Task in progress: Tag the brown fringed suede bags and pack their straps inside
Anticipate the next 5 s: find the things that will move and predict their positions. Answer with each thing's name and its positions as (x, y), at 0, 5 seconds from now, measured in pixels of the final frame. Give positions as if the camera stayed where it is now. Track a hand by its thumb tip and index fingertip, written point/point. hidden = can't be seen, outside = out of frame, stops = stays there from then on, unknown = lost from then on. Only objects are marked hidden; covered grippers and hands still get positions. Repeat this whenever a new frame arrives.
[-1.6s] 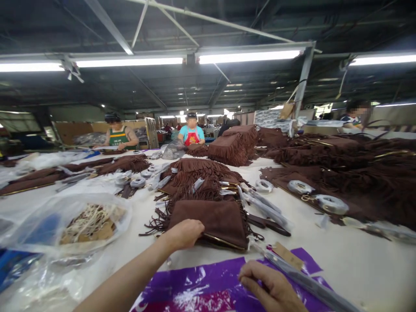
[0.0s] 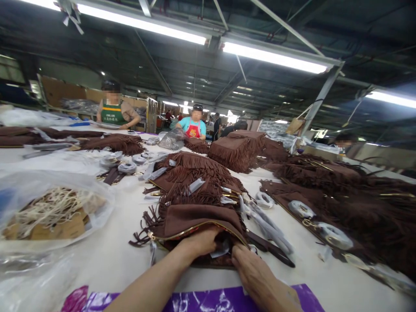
brown fringed suede bag: (198, 227) (215, 213)
coiled plastic-wrapped strap with gold clasps: (335, 236) (339, 227)
left hand: (219, 245)/(230, 232) (338, 243)/(345, 235)

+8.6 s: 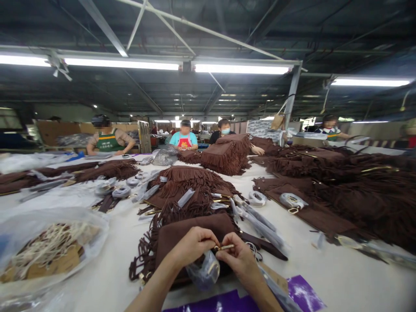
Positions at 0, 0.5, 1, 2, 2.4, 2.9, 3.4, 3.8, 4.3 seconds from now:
left hand: (212, 247)/(221, 251) (211, 250)/(218, 254) (205, 231)/(207, 236) (218, 236)/(211, 232) (217, 238)/(210, 232) (219, 244)/(223, 247) stops
right hand: (218, 255)/(225, 251) (217, 257)/(224, 256) (227, 240)/(228, 239) (227, 242)/(227, 233) (224, 243)/(222, 235) (225, 242)/(224, 242) (225, 241)/(225, 241) (225, 241)/(225, 243) (226, 242)/(225, 246)

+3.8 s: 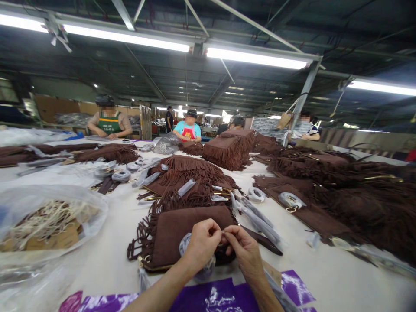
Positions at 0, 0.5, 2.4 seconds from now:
brown fringed suede bag: (188, 234) (188, 234) (196, 244)
left hand: (217, 234)/(221, 239) (219, 236)/(221, 240) (169, 258)/(176, 267)
right hand: (225, 232)/(224, 234) (225, 233)/(224, 236) (209, 266)/(197, 263)

